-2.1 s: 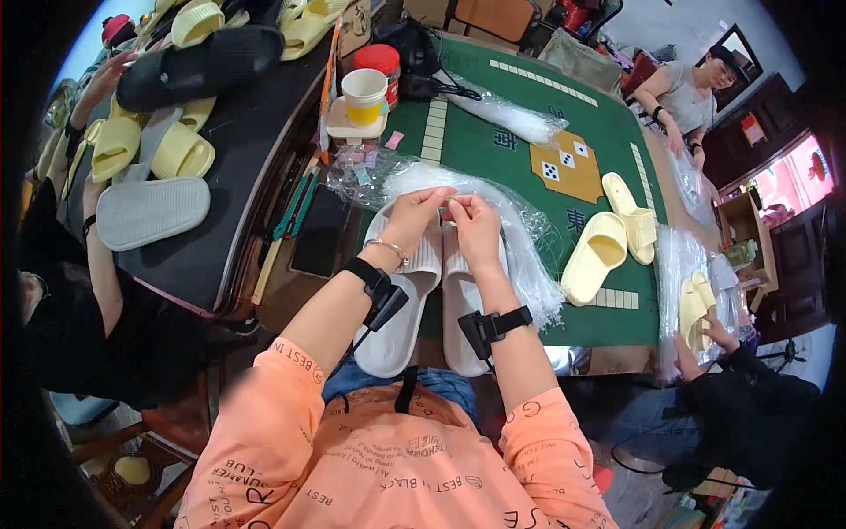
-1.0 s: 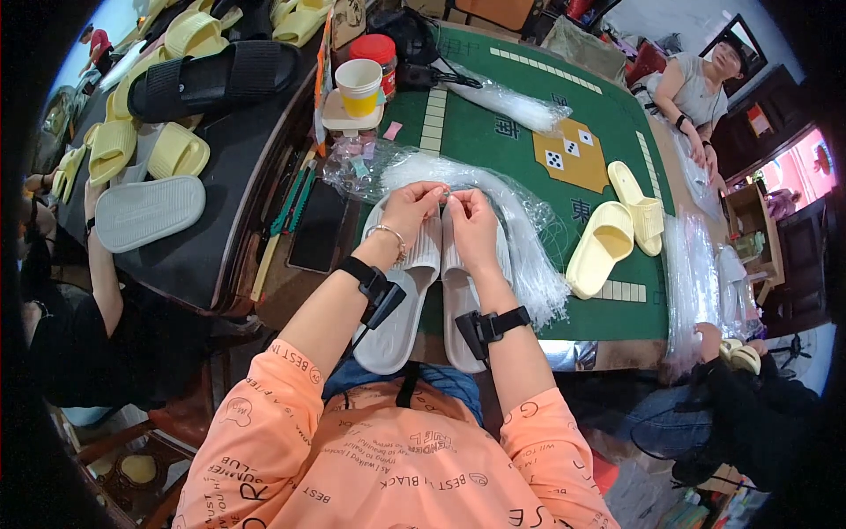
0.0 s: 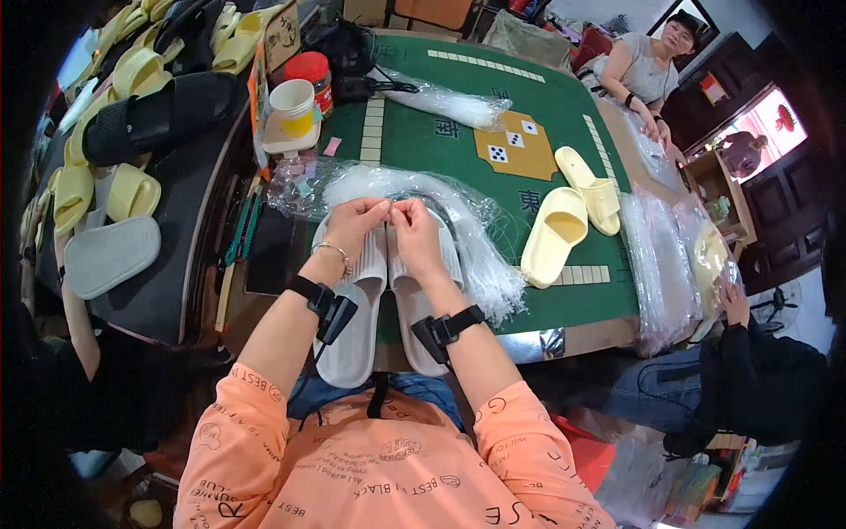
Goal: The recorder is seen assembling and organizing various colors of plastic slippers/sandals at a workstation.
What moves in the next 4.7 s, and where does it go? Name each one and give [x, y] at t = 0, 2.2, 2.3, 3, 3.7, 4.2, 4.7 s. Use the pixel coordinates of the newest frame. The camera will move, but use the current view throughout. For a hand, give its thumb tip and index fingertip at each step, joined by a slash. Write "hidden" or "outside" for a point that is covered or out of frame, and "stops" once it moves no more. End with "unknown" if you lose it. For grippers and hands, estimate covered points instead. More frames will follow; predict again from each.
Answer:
black slipper: [135, 127] [309, 133] [315, 139] [287, 195] [359, 257] [369, 261] [369, 261]
black slipper: [196, 103] [474, 186] [479, 193] [559, 267] [427, 269] [442, 259] [442, 259]
left hand: [385, 204]/[391, 204] [319, 187]/[323, 165] [334, 199]/[329, 171] [199, 186]/[221, 173] [350, 171]/[350, 183] [468, 311]/[483, 294] [475, 330]/[506, 305]
right hand: [395, 209]/[396, 210] [494, 237]/[479, 208] [507, 244]/[492, 215] [609, 292]/[605, 268] [466, 215]/[475, 202] [518, 302]/[523, 303] [530, 312]/[532, 313]

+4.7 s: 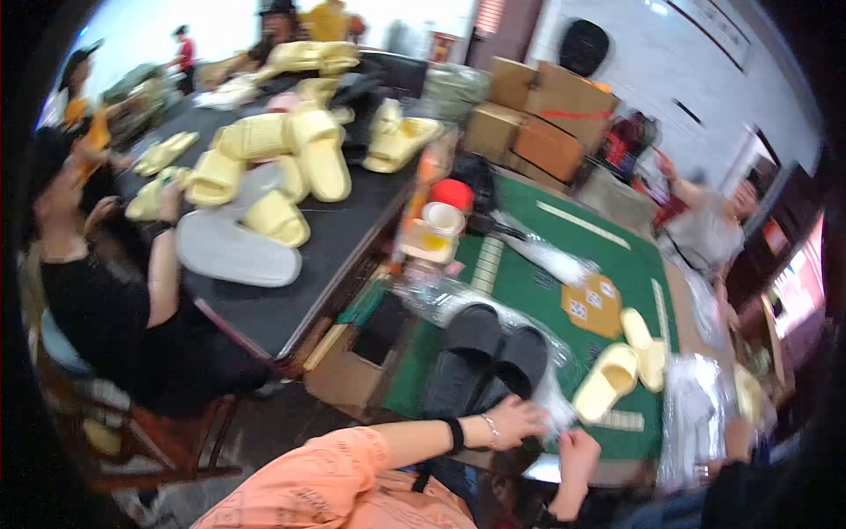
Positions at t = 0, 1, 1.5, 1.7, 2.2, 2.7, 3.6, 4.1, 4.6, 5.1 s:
black slipper: [463, 360] [463, 360] [448, 366] [443, 364] [452, 379] stops
black slipper: [513, 373] [513, 373] [513, 373] [513, 373] [513, 373] [504, 386] [500, 398] stops
thin clear plastic tie: [560, 434] [497, 379] [452, 334] [448, 333] [510, 361] [506, 352] [499, 309] [494, 306] [501, 324] [500, 323]
left hand: [516, 444]/[548, 428] [499, 356]/[501, 358] [469, 321]/[460, 320] [462, 316]/[465, 314] [495, 302]/[498, 300] [509, 332]/[514, 328] [493, 312]/[495, 296] [487, 305]/[486, 289] [503, 313]/[508, 314] [496, 318]/[491, 326]
right hand: [567, 436]/[568, 438] [497, 420]/[492, 412] [438, 352]/[433, 348] [439, 357]/[436, 349] [523, 418]/[521, 405] [493, 376]/[488, 380] [495, 325]/[498, 324] [486, 323]/[483, 317] [497, 328]/[494, 329] [507, 326]/[504, 328]

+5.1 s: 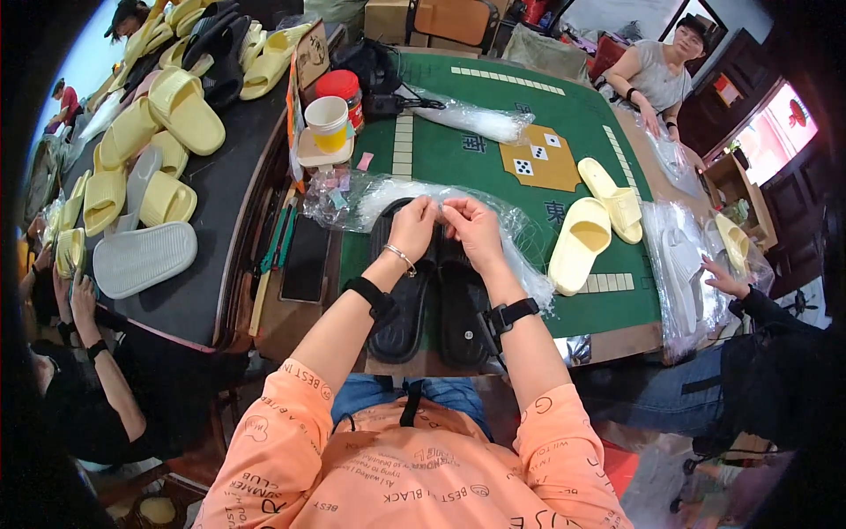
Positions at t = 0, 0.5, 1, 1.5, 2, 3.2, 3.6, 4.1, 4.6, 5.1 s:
black slipper: [399, 288] [399, 288] [399, 288] [399, 288] [399, 288] [399, 288] [399, 288] [402, 298] [599, 208] [668, 233]
black slipper: [464, 294] [464, 294] [464, 294] [464, 294] [464, 294] [464, 294] [464, 294] [471, 268] [621, 247] [629, 254]
pale yellow slipper: hidden hidden hidden hidden [108, 149] [108, 149] [108, 149] [108, 149] [108, 149] [124, 137]
pale yellow slipper: hidden hidden hidden hidden [145, 161] [145, 161] [145, 161] [145, 161] [145, 161] [169, 146]
left hand: [434, 202]/[432, 213] [428, 196]/[434, 197] [431, 201]/[433, 199] [436, 203]/[437, 201] [441, 208]/[441, 209] [439, 215]/[442, 214] [435, 202]/[438, 203] [437, 210]/[436, 184] [147, 198]/[140, 198] [152, 133]/[155, 139]
right hand: [447, 208]/[445, 210] [441, 212]/[439, 218] [440, 213]/[439, 214] [444, 211]/[444, 213] [446, 214]/[445, 215] [449, 219]/[446, 219] [449, 213]/[451, 209] [429, 300]/[449, 270] [617, 213]/[629, 201] [601, 268]/[611, 244]

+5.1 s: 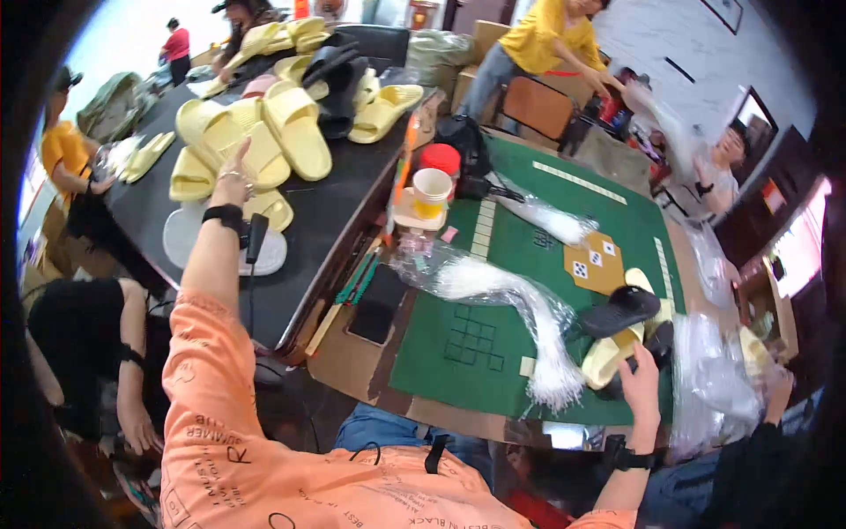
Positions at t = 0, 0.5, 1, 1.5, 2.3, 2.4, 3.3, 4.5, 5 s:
black slipper: [650, 354] [698, 363] stops
pale yellow slipper: [218, 132] [385, 160] [433, 289] [448, 331] [459, 329] [459, 329] [460, 337] [456, 353] [456, 353]
pale yellow slipper: [258, 159] [426, 253] [481, 365] [527, 382] [514, 355] [514, 355] [514, 355] [514, 355] [506, 359]
thin clear plastic tie: hidden hidden hidden hidden [560, 386] [563, 383] [473, 319] [515, 333] [499, 330]
left hand: [246, 141]/[244, 146] [411, 284]/[383, 238] [405, 335]/[433, 303] [418, 304]/[451, 313] [508, 398]/[529, 384] [506, 398]/[528, 380] [470, 278]/[473, 276] [493, 278]/[495, 272] [511, 307]/[509, 309]
right hand: [624, 364]/[637, 344] [459, 344]/[474, 304] [510, 391]/[509, 376] [555, 318]/[553, 314] [563, 387]/[567, 387] [567, 387]/[571, 386] [480, 354]/[470, 359] [555, 391]/[543, 383] [497, 348]/[488, 358]

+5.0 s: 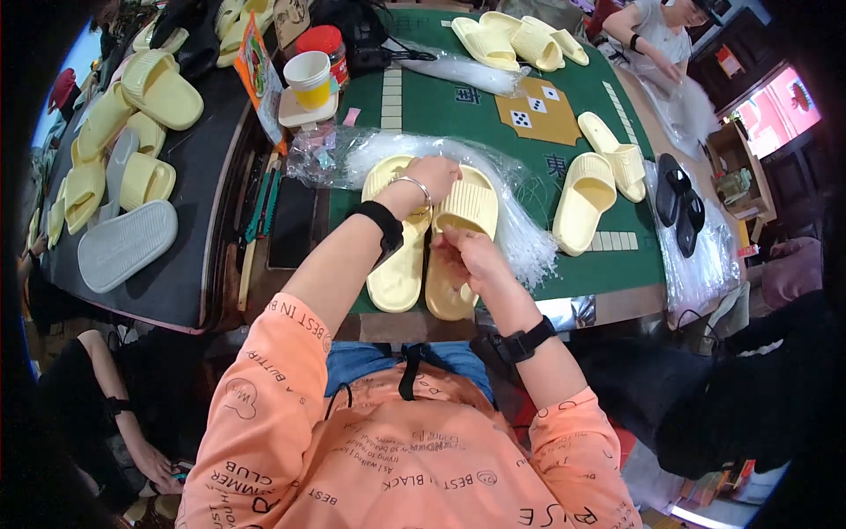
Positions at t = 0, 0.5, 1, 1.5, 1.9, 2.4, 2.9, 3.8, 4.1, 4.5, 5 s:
thin clear plastic tie: [447, 205] [449, 200] [439, 149] [422, 156] [432, 155] [431, 156] [427, 159] hidden hidden hidden hidden
left hand: [455, 175]/[454, 180] [456, 180]/[457, 179] [442, 144]/[444, 131] [417, 125]/[427, 127] [427, 157]/[434, 157] [418, 150]/[425, 153] [417, 152]/[426, 151] [442, 153]/[445, 154] [448, 153]/[450, 155] [451, 165]/[453, 167] [429, 151]/[428, 139]
right hand: [447, 227]/[439, 242] [452, 215]/[447, 213] [443, 164]/[444, 163] [422, 168]/[422, 165] [435, 159]/[435, 161] [445, 157]/[448, 146] [438, 164]/[437, 166] [460, 153]/[458, 159] [463, 150]/[461, 157] [458, 172]/[451, 164] [436, 256]/[441, 226]

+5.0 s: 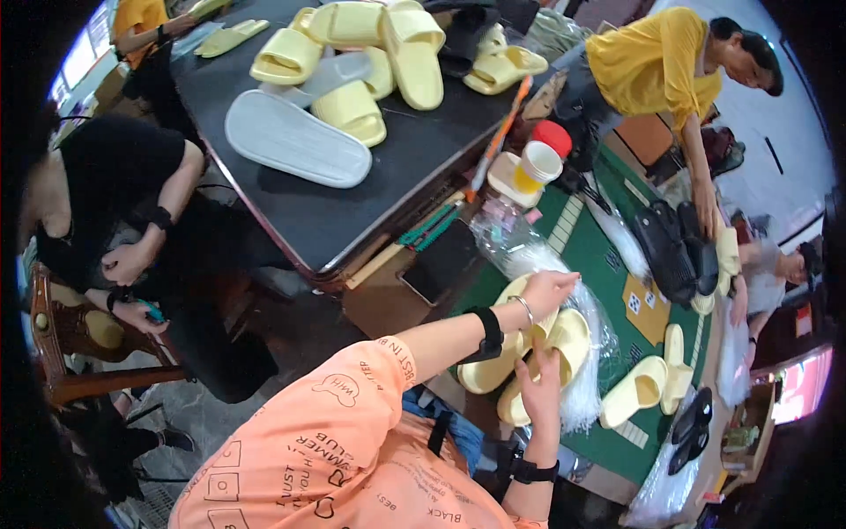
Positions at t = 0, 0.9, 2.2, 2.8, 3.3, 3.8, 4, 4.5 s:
pale yellow slipper: [500, 341] [638, 389] [634, 399] stops
pale yellow slipper: [549, 364] [662, 396] [657, 416] stops
light gray slipper: [297, 139] [316, 135] [508, 243] [586, 384] [593, 354] [573, 358] stops
light gray slipper: [324, 77] [324, 77] [384, 236] [472, 305] [523, 311] [518, 313] [529, 313] [529, 313]
left hand: [574, 289]/[577, 279] [316, 137]/[313, 136] [367, 268]/[324, 239] [511, 290]/[519, 282] [530, 271]/[555, 291] [512, 281]/[511, 271] [535, 323]/[546, 308] [533, 403]/[562, 390]
right hand: [523, 364]/[541, 345] [662, 391]/[672, 384] [458, 317]/[456, 262] [582, 428]/[532, 375] [592, 359]/[585, 346] [580, 371]/[589, 364] [590, 404]/[593, 407] [578, 423]/[580, 429]

